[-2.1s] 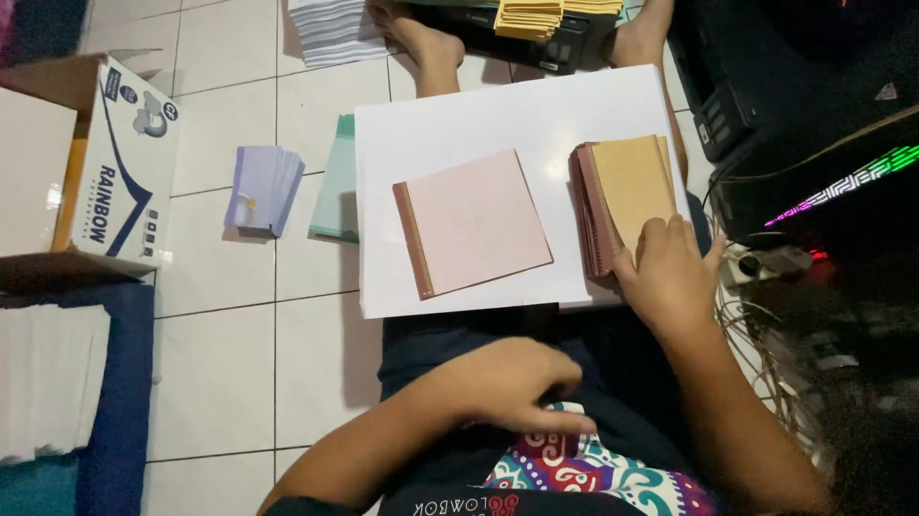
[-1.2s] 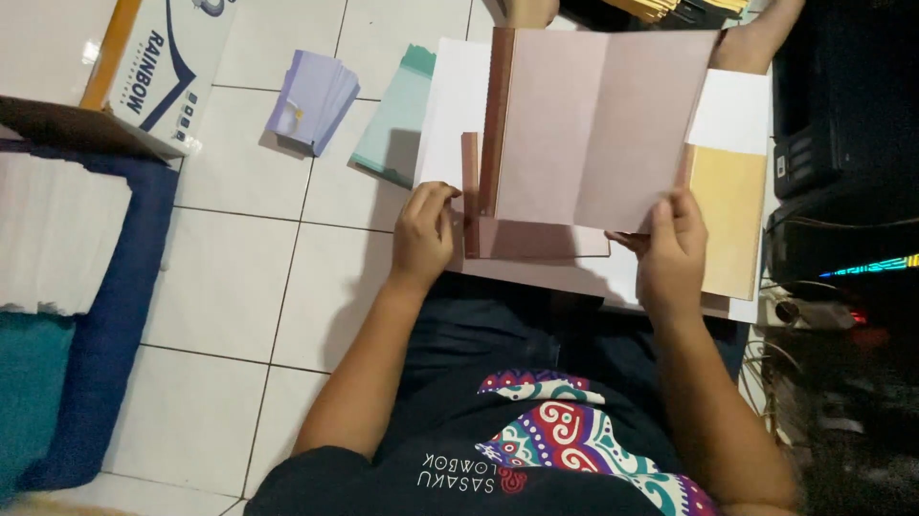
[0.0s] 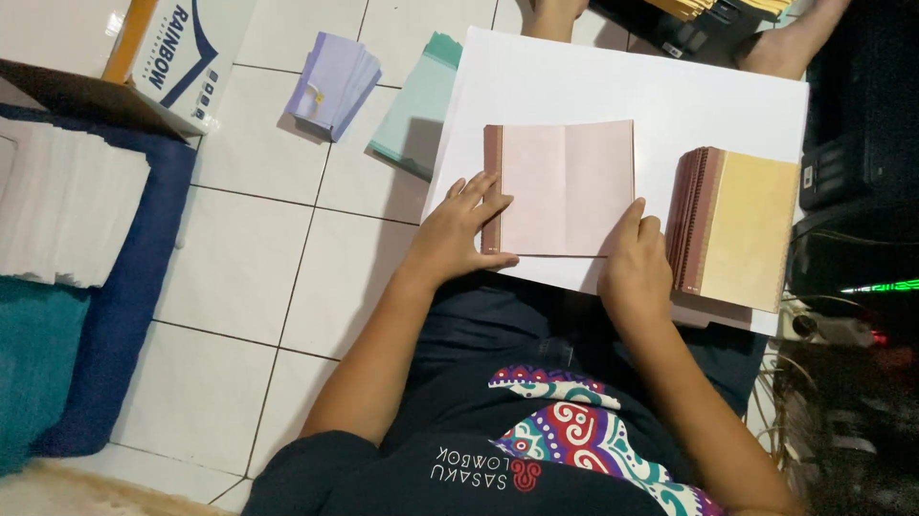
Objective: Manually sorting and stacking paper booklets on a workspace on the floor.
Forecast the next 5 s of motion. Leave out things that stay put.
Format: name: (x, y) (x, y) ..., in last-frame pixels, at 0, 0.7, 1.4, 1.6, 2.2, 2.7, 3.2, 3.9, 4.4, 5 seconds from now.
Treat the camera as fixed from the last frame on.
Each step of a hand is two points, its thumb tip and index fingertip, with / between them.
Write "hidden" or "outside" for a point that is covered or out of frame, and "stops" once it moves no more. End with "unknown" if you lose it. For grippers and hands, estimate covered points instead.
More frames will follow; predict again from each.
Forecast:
yellow folded booklet with pink inside: (563, 189) (561, 189) (552, 185) stops
left hand: (515, 267)/(509, 203) (510, 263)/(513, 206) (508, 258)/(507, 205) (507, 251)/(504, 200) (525, 148)/(556, 117) (537, 145)/(555, 120) (550, 137)/(546, 122) (542, 194)/(545, 152) (557, 167)/(540, 125) (639, 239)/(686, 217)
right hand: (631, 251)/(643, 202) (632, 248)/(636, 203) (551, 195)/(541, 158) (552, 182)/(544, 141) (553, 192)/(544, 163) (558, 252)/(547, 210) (563, 179)/(593, 147) (565, 203)/(594, 168) (583, 225)/(597, 193) (696, 252)/(773, 236)

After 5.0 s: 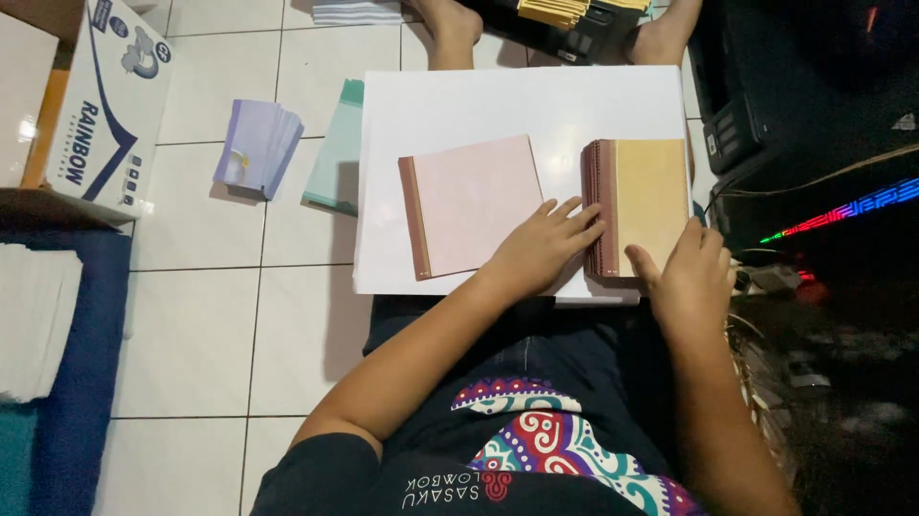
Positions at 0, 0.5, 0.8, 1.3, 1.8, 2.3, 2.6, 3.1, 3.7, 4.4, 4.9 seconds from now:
yellow folded booklet with pink inside: (643, 206) (636, 210) (610, 209) (615, 184) (483, 183) (481, 189) (483, 192) (483, 194) (466, 190) stops
left hand: (573, 244)/(608, 217) (574, 254)/(601, 226) (581, 234)/(574, 221) (572, 226)/(568, 212) (423, 209)/(414, 184) (422, 213)/(429, 210) (423, 217)/(430, 216) (424, 221)/(429, 221) (415, 220)/(420, 218) (472, 155)/(481, 129) (467, 156)/(480, 132)
right hand: (626, 249)/(692, 223) (628, 253)/(694, 211) (599, 255)/(633, 226) (580, 263)/(668, 196) (558, 227)/(585, 156) (545, 234)/(548, 199) (546, 237)/(548, 202) (547, 237)/(550, 203) (480, 229)/(480, 188) (479, 233)/(488, 188) (491, 256)/(478, 213)

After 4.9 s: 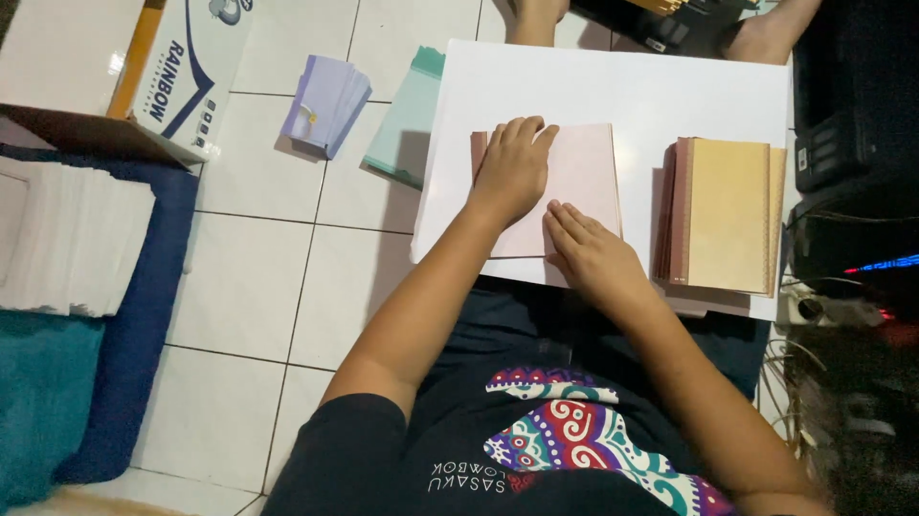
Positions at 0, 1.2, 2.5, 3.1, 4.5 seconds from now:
yellow folded booklet with pink inside: (722, 215) (722, 215) (722, 215) (722, 215) (767, 203)
left hand: (538, 153)/(554, 129) (558, 175)/(554, 138) (553, 179)/(559, 142) (551, 186)/(544, 143) (709, 207)/(705, 200)
right hand: (552, 257)/(545, 212) (586, 240)/(567, 224) (559, 231)/(562, 175) (572, 228)/(581, 172) (705, 248)/(756, 214)

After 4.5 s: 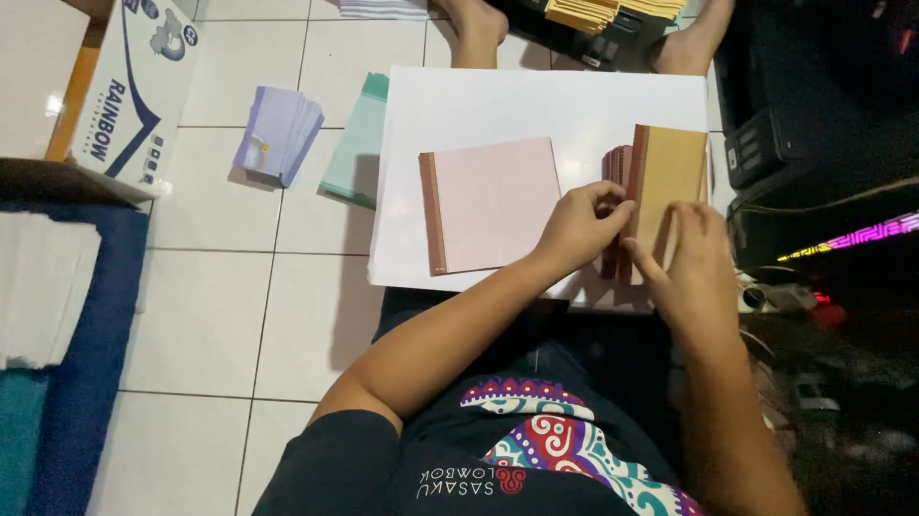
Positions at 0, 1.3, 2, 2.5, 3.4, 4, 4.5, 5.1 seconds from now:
yellow folded booklet with pink inside: (666, 201) (493, 191) (491, 195) (488, 198) (475, 195) stops
left hand: (629, 207)/(628, 200) (434, 202)/(428, 165) (435, 202)/(438, 169) (433, 211)/(442, 195) (473, 151)/(487, 142) (474, 147)/(486, 145) (474, 144)/(483, 143) (490, 168)/(488, 131)
right hand: (629, 245)/(672, 211) (551, 238)/(566, 188) (519, 227)/(515, 191) (506, 237)/(499, 197) (485, 272)/(491, 197) (492, 218)/(507, 180) (508, 210)/(532, 174) (508, 215)/(530, 176)

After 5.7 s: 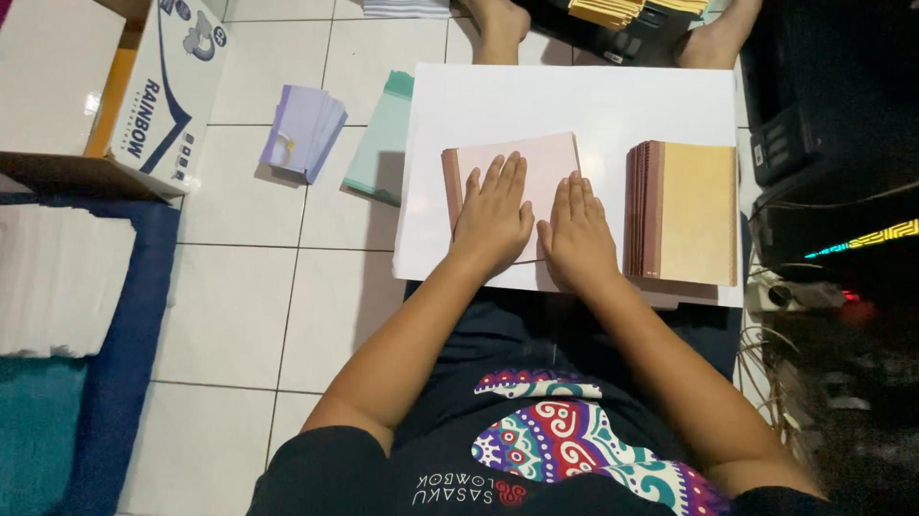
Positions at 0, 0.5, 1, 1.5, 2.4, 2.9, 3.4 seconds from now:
yellow folded booklet with pink inside: (691, 212) (691, 212) (692, 199) (617, 175) (516, 196) (517, 199) (515, 204)
left hand: (527, 207)/(522, 165) (529, 209)/(525, 169) (539, 219)/(550, 190) (577, 231)/(570, 206) (474, 232)/(451, 191) (517, 272)/(502, 217) (514, 271)/(500, 219)
right hand: (542, 221)/(564, 185) (668, 255)/(732, 245) (681, 241)/(735, 217) (650, 213)/(675, 189) (575, 230)/(599, 187) (581, 231)/(600, 187) (537, 241)/(531, 204)

